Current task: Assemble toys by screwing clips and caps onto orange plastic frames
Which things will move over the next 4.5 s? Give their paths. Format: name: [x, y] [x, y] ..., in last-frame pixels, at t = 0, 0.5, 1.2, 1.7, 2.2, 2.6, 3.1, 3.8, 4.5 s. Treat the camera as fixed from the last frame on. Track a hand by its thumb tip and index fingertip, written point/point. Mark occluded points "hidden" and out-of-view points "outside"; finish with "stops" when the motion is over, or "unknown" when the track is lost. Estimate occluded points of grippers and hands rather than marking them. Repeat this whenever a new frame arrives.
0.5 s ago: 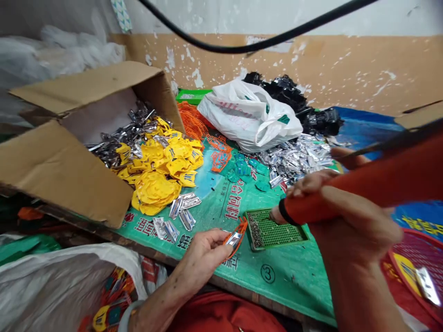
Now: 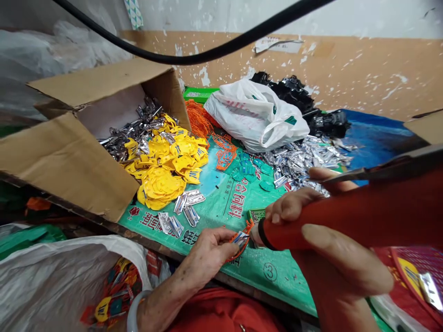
orange electric screwdriver: [360, 214] [352, 211] [362, 212] [404, 186] [351, 173] [339, 175] [335, 174] [406, 180] [336, 175]
right hand: [308, 227]/[324, 175] [289, 229]/[302, 176] [265, 234]/[281, 195] [307, 192]/[326, 176] [287, 183]/[298, 185] [282, 183]/[292, 184] [281, 184]/[290, 185] [313, 186]/[331, 180] [281, 183]/[290, 183]

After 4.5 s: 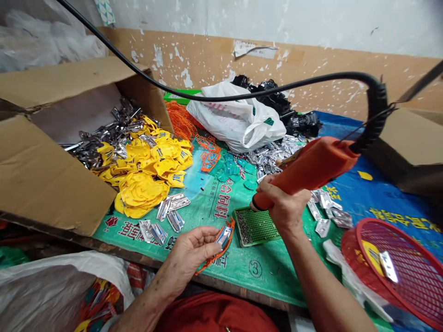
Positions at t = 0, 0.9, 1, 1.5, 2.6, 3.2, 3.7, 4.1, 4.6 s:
orange electric screwdriver: [306, 172] [300, 173] [302, 171] [316, 168] [310, 170] [323, 211] [318, 223] [319, 229] [318, 228]
left hand: [224, 245]/[224, 235] [222, 239]/[225, 231] [221, 239]/[225, 230] [225, 238]/[228, 231] [225, 239]/[228, 230] [229, 246]/[233, 236] [229, 258]/[231, 242] [230, 260]/[232, 240] [231, 261]/[233, 242]
right hand: [259, 182]/[268, 181] [256, 183]/[265, 184] [258, 182]/[266, 183] [263, 182]/[272, 182] [259, 182]/[268, 182] [281, 233]/[291, 175] [266, 248]/[280, 186] [265, 255]/[278, 195] [260, 257]/[275, 190]

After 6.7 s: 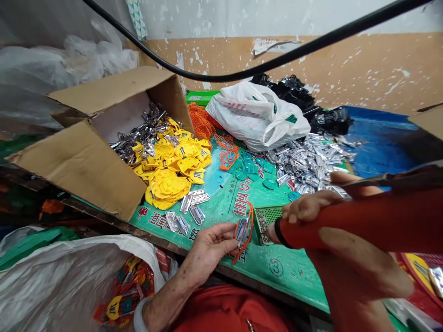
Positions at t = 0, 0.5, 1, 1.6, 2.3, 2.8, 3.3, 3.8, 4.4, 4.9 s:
orange electric screwdriver: [367, 217] [378, 188] [378, 146] stops
orange plastic toy frame with silver clips: [243, 233] [238, 235] [244, 247] [210, 230] [197, 240] [230, 227] [234, 243] [237, 267] [243, 304] [242, 298]
yellow plastic cap: hidden hidden hidden hidden [197, 177] [262, 233] [274, 251] [271, 252] [259, 261] [254, 252]
left hand: [241, 242]/[243, 228] [231, 228]/[235, 224] [231, 236]/[234, 229] [200, 220]/[206, 210] [198, 227]/[203, 209] [244, 246]/[258, 221] [265, 264]/[273, 242] [261, 278]/[273, 257] [256, 253]/[258, 264] [262, 258]/[262, 261]
right hand: [323, 227]/[337, 176] [306, 183]/[324, 172] [259, 252]/[249, 231] [201, 186]/[205, 185] [195, 180]/[195, 169] [262, 262]/[257, 211] [276, 287]/[268, 225] [268, 281]/[266, 228] [261, 262]/[248, 253] [257, 257]/[252, 259]

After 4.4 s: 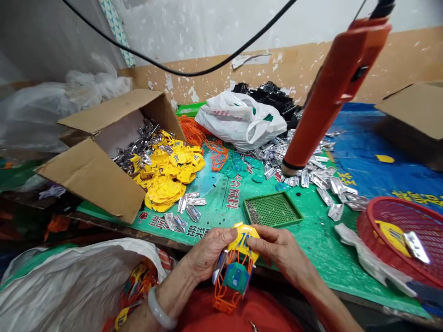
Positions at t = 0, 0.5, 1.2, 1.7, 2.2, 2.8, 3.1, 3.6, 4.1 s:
orange electric screwdriver: [332, 92] [332, 92] [294, 119] [284, 140] [284, 143] [281, 145] [282, 146] [304, 134] [284, 146]
orange plastic toy frame with silver clips: [232, 277] [233, 275] [235, 263] [235, 260] [235, 260] [236, 260] stops
yellow plastic cap: [244, 240] [242, 235] [242, 228] stops
left hand: [240, 231]/[246, 245] [248, 238]/[249, 242] [243, 226]/[245, 232] [245, 225]/[249, 234] [246, 224]/[249, 232] [245, 225]/[250, 231] [246, 225]/[250, 231] stops
right hand: [244, 239]/[237, 236] [244, 238]/[243, 243] [263, 139]/[270, 122] [259, 162]/[267, 164] [258, 164]/[265, 166] [256, 167]/[265, 166] [257, 168]/[265, 168] [267, 163]/[275, 161] [259, 167]/[266, 167]

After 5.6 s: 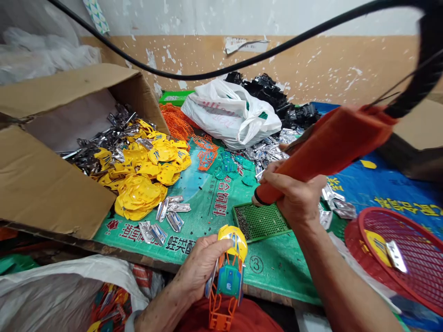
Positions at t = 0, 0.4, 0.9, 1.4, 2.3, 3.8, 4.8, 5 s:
orange electric screwdriver: [322, 152] [300, 158] [294, 160] [299, 159] [342, 201] [337, 201] stops
orange plastic toy frame with silver clips: [227, 286] [226, 287] [226, 287] [226, 287] [227, 290] [229, 296] stops
right hand: [264, 172]/[272, 172] [254, 177]/[262, 178] [252, 178]/[259, 179] [254, 177]/[263, 178] [267, 220]/[292, 168] [258, 222]/[275, 195] [258, 222]/[268, 208] [257, 222]/[269, 202]

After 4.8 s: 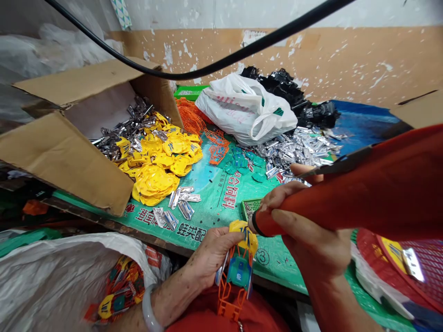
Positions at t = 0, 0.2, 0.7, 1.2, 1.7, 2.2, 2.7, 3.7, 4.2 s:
orange electric screwdriver: [353, 190] [353, 190] [352, 190] [361, 195] [370, 196] [418, 185] [436, 177] hidden hidden
orange plastic toy frame with silver clips: [236, 278] [236, 277] [235, 276] [232, 277] [233, 275] [230, 269] [229, 269] [218, 269] hidden
yellow plastic cap: [244, 235] [244, 235] [243, 234] [242, 235] [242, 234] [233, 221] [233, 223] [227, 223] hidden
left hand: [252, 234]/[253, 240] [252, 234]/[252, 242] [250, 234]/[250, 238] [245, 234]/[247, 238] [243, 232]/[245, 235] [229, 221]/[243, 224] [230, 224]/[243, 225] [226, 219]/[243, 231] unknown
right hand: [272, 208]/[282, 197] [271, 209]/[283, 191] [274, 208]/[294, 169] [286, 208]/[312, 168] [297, 203]/[323, 165] [314, 195]/[338, 157] [311, 206]/[336, 157] unknown

